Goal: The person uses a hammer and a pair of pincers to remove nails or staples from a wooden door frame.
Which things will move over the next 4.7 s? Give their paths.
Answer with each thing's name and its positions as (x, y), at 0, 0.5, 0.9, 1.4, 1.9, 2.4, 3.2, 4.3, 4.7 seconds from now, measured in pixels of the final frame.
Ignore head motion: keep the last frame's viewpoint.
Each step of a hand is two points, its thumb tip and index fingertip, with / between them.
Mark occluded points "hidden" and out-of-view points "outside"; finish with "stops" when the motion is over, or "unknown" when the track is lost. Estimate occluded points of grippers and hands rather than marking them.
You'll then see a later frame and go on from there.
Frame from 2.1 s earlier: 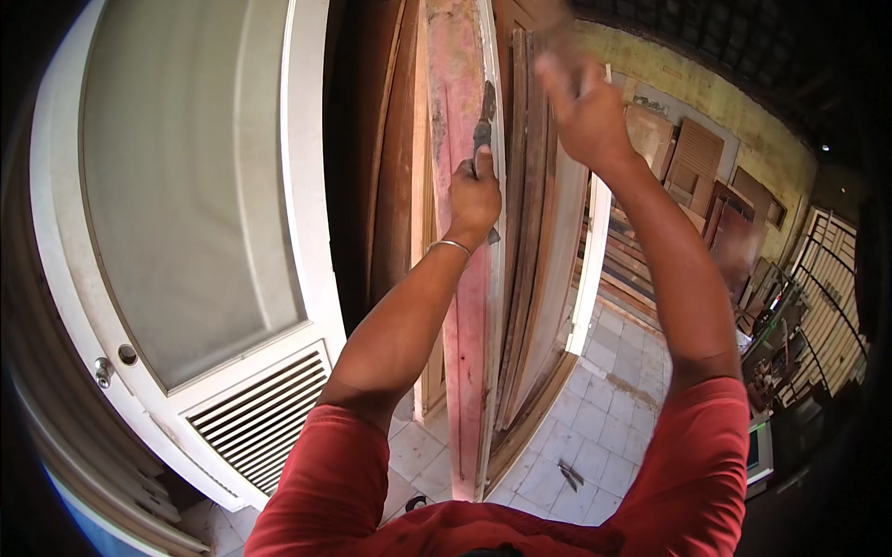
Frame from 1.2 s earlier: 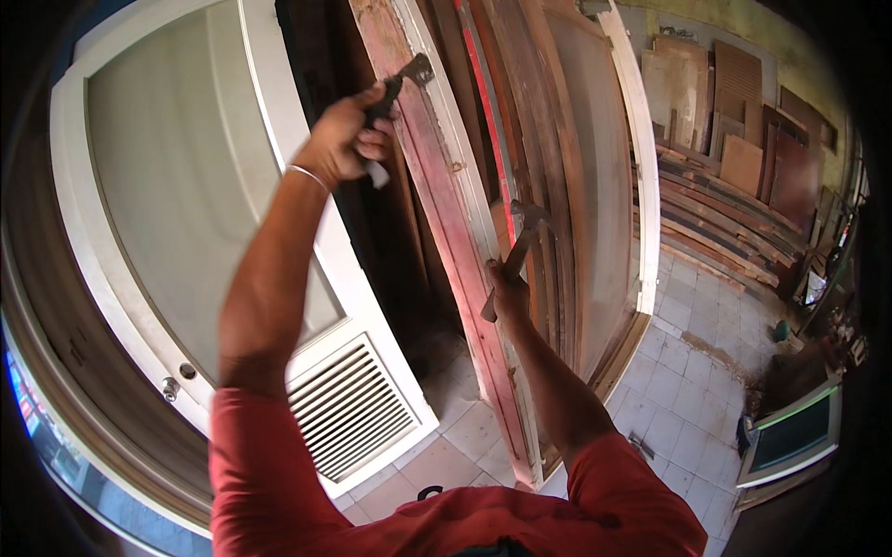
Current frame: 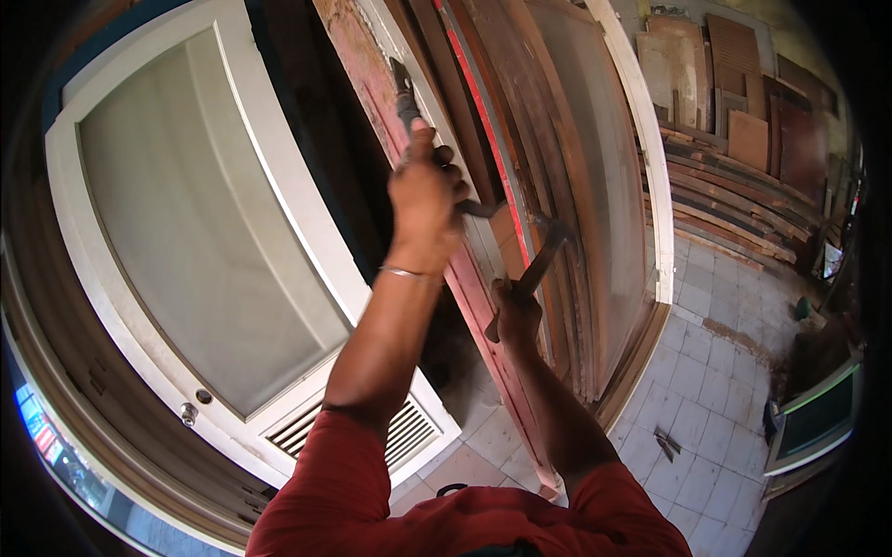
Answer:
claw hammer with wooden handle: (534, 273) (536, 267) (588, 357) (573, 480) (583, 512) (589, 550) outside (438, 529) (430, 546)
flat metal pry bar with wrapped grip: (415, 128) (352, 237) (439, 325) (565, 466) (589, 493) (595, 541) outside (436, 513) (440, 537)
long-handled pincers: (666, 443) (666, 443) (666, 443) (666, 443) (666, 443) (666, 443) (645, 486) (480, 35) (450, 21)
left hand: (421, 125)/(442, 136) (348, 265)/(378, 253) (472, 355)/(463, 356) (569, 485)/(572, 481) (594, 508)/(590, 507) (604, 553)/(594, 554) outside (455, 521)/(448, 522) (452, 536)/(446, 540)
right hand: (498, 282)/(503, 290) (509, 279)/(517, 280) (559, 378)/(567, 372) (563, 501)/(570, 496) (621, 506)/(620, 506) (659, 483)/(669, 474) (636, 497)/(632, 498) (540, 53)/(495, 32) (496, 34)/(461, 18)

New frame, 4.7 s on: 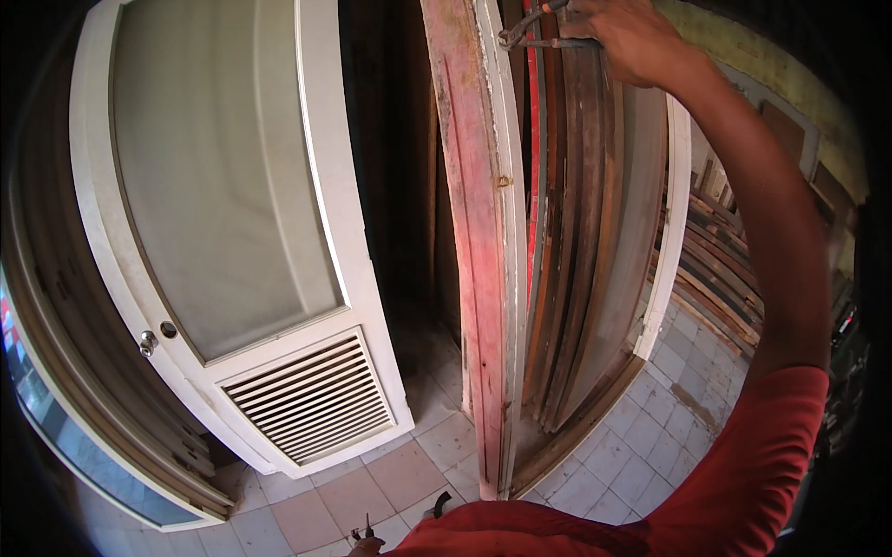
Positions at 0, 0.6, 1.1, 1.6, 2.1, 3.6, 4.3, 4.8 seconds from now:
claw hammer with wooden handle: (358, 538) (367, 508) (377, 507) (394, 491) (447, 368) (454, 380) (416, 431) (412, 504)
flat metal pry bar with wrapped grip: (369, 531) (376, 501) (377, 492) (383, 475) (445, 343) (451, 357) (416, 404) (401, 478)
long-handled pincers: (552, 25) (554, 41) (571, 200) (607, 106) (560, 32) (555, 77) (590, 385) (554, 525)
left hand: (382, 533)/(375, 535) (390, 507)/(384, 508) (391, 504)/(385, 503) (403, 477)/(400, 480) (468, 355)/(464, 356) (475, 360)/(470, 363) (434, 423)/(428, 418) (417, 499)/(413, 489)
right hand: (602, 57)/(573, 28) (610, 72)/(583, 39) (594, 222)/(596, 212) (622, 135)/(609, 110) (618, 40)/(570, 26) (564, 112)/(565, 101) (579, 409)/(582, 391) (541, 532)/(542, 536)

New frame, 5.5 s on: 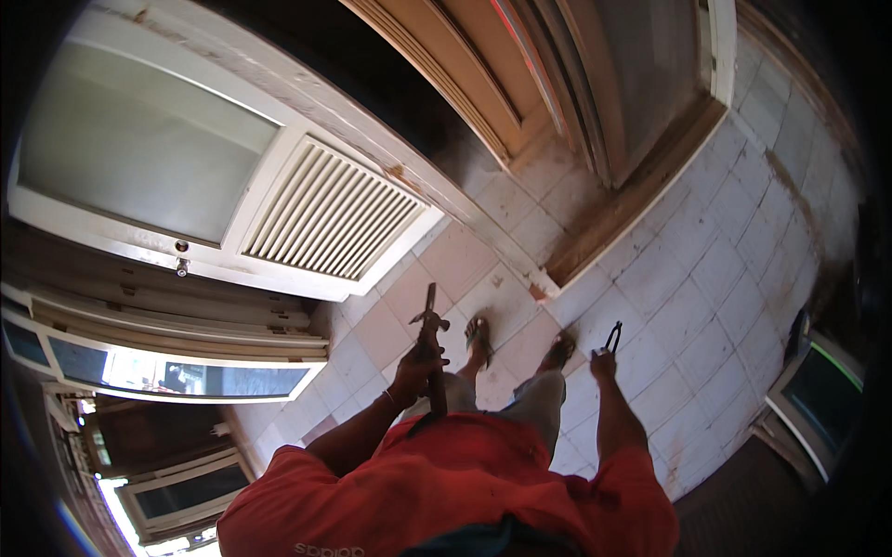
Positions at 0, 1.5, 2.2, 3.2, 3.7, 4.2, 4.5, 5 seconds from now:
claw hammer with wooden handle: (433, 361) (426, 241) (258, 241) (243, 189) (227, 274) (231, 270) (246, 187) (236, 278)
flat metal pry bar with wrapped grip: (426, 323) (356, 153) (356, 134) (352, 115) (361, 143) (357, 144) (370, 111) (353, 147)
long-handled pincers: (612, 344) (589, 339) stops
left hand: (437, 361)/(436, 349) (349, 170)/(373, 157) (353, 159)/(375, 149) (358, 173)/(382, 162) (355, 161)/(382, 174) (353, 163)/(382, 174) (367, 160)/(396, 174) (356, 160)/(379, 179)
right hand: (587, 350)/(589, 351) (398, 286)/(445, 256) (251, 247)/(268, 211) (250, 233)/(280, 201) (235, 319)/(244, 280) (237, 283)/(254, 242) (252, 246)/(286, 217) (243, 278)/(264, 246)

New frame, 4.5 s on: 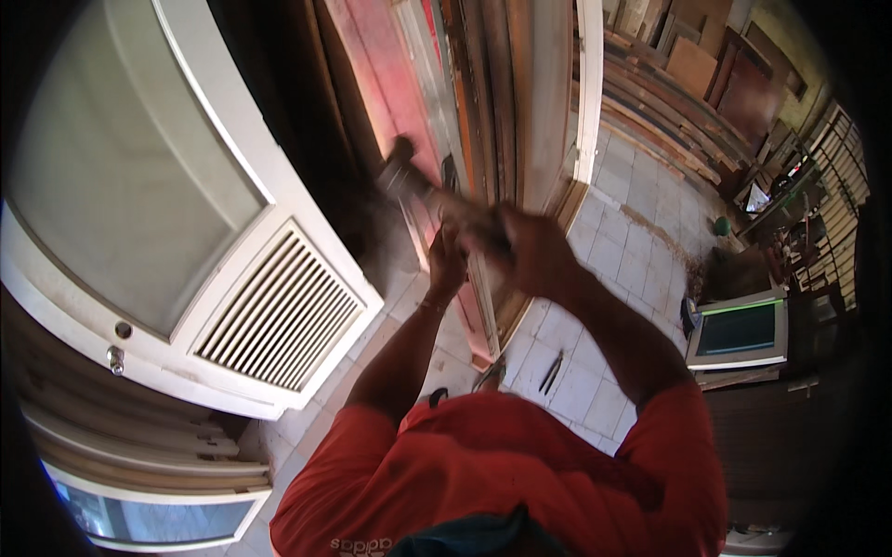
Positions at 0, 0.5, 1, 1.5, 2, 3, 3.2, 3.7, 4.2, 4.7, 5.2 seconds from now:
claw hammer with wooden handle: (453, 207) (407, 301) (541, 238) (516, 288) (511, 285) (432, 266) (423, 211) (513, 210) (520, 242) (480, 226) (489, 317)
flat metal pry bar with wrapped grip: (450, 188) (436, 214) (424, 204) (446, 219) (402, 212) (434, 205) (433, 187) (422, 196) (450, 274) (376, 314) (422, 327)
left hand: (447, 226)/(463, 238) (445, 222)/(453, 242) (415, 202)/(426, 236) (449, 228)/(461, 240) (402, 227)/(417, 228) (433, 219)/(446, 220) (432, 219)/(447, 225) (407, 200)/(425, 224) (445, 276)/(460, 297) (401, 320)/(399, 330) (446, 333)/(444, 340)
right hand: (466, 255)/(495, 233) (446, 288)/(470, 257) (531, 255)/(534, 268) (511, 298)/(514, 323) (501, 298)/(506, 319) (462, 282)/(471, 254) (438, 250)/(466, 229) (508, 236)/(519, 243) (511, 251)/(506, 269) (474, 233)/(465, 253) (488, 340)/(490, 348)

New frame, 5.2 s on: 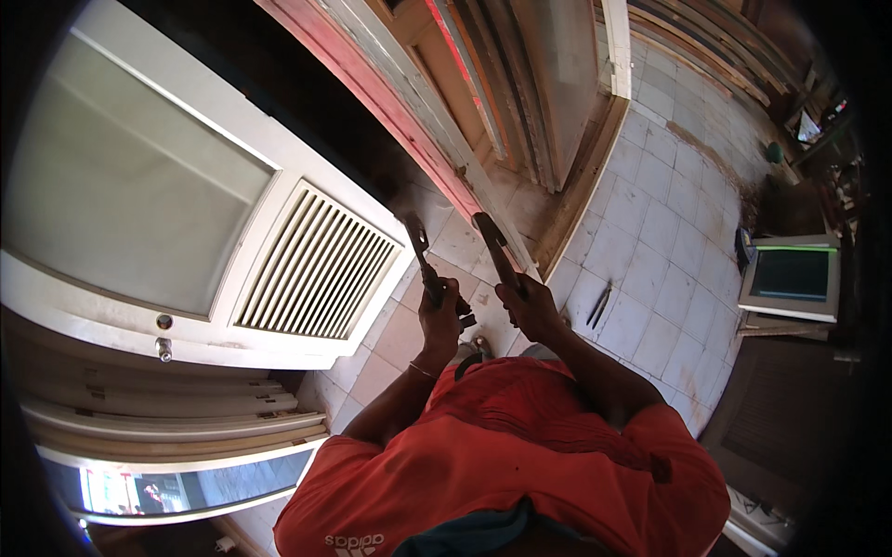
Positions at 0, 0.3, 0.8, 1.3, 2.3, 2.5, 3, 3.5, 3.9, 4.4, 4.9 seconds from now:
claw hammer with wooden handle: (502, 260) (513, 271) (542, 361) (539, 380) (505, 372) (486, 384) (462, 363) (422, 226) (396, 183) (410, 174) (411, 174)
flat metal pry bar with wrapped grip: (429, 276) (482, 285) (534, 341) (534, 369) (486, 344) (466, 365) (435, 361) (395, 213) (378, 162) (392, 150) (393, 151)
long-handled pincers: (599, 305) (599, 305) (599, 305) (598, 308) (578, 214) (546, 166) (493, 99) (480, 73) (483, 76) (466, 82) (466, 72)
left hand: (454, 281)/(455, 288) (506, 290)/(508, 289) (548, 355)/(545, 352) (543, 380)/(540, 379) (510, 365)/(503, 361) (491, 376)/(483, 372) (456, 357)/(454, 356) (428, 202)/(416, 211) (414, 159)/(392, 161) (424, 154)/(418, 149) (426, 154)/(417, 146)
right hand: (499, 287)/(505, 295) (522, 297)/(523, 276) (567, 338)/(566, 335) (583, 320)/(600, 322) (592, 241)/(580, 223) (576, 186)/(549, 166) (542, 94)/(501, 91) (523, 49)/(488, 70) (527, 55)/(500, 73) (521, 52)/(490, 73) (517, 54)/(490, 72)

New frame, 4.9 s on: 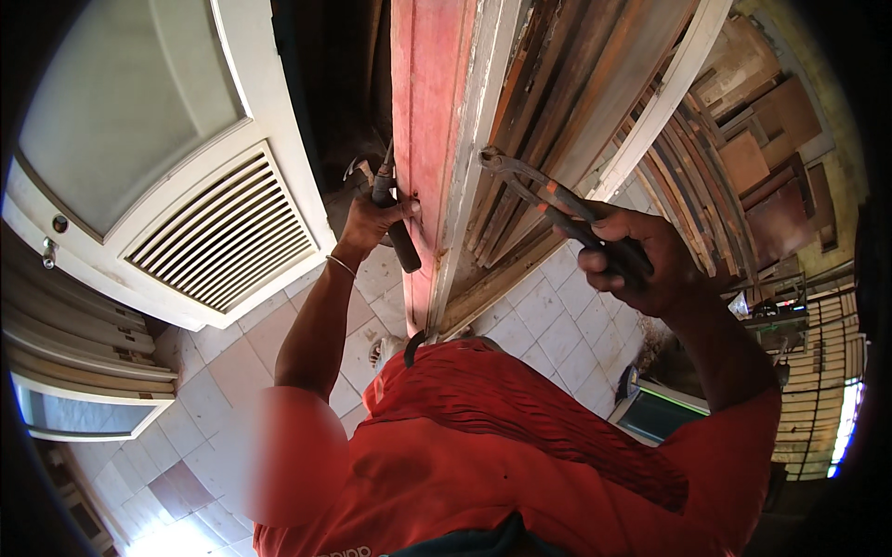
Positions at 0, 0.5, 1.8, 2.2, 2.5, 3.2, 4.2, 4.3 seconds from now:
claw hammer with wooden handle: (387, 216) (389, 217) (369, 379) (456, 348) (494, 322) (529, 319) (440, 229) (370, 273)
flat metal pry bar with wrapped grip: (383, 181) (380, 183) (342, 363) (456, 328) (484, 331) (442, 211) (432, 198) (434, 190)
long-handled pincers: (548, 198) (533, 211) (454, 381) (459, 393) (463, 404) (479, 440) stops
left hand: (416, 207)/(408, 189) (415, 204)/(407, 187) (383, 373)/(361, 352) (467, 357)/(451, 328) (481, 357)/(472, 327) (445, 237)/(439, 214) (444, 219)/(441, 211) (430, 225)/(429, 216)
right hand: (609, 222)/(562, 207) (602, 240)/(562, 213) (473, 385)/(476, 380) (454, 393)/(452, 372) (475, 347)/(489, 332) (497, 347)/(503, 348) (449, 295)/(484, 268) (389, 336)/(424, 290)

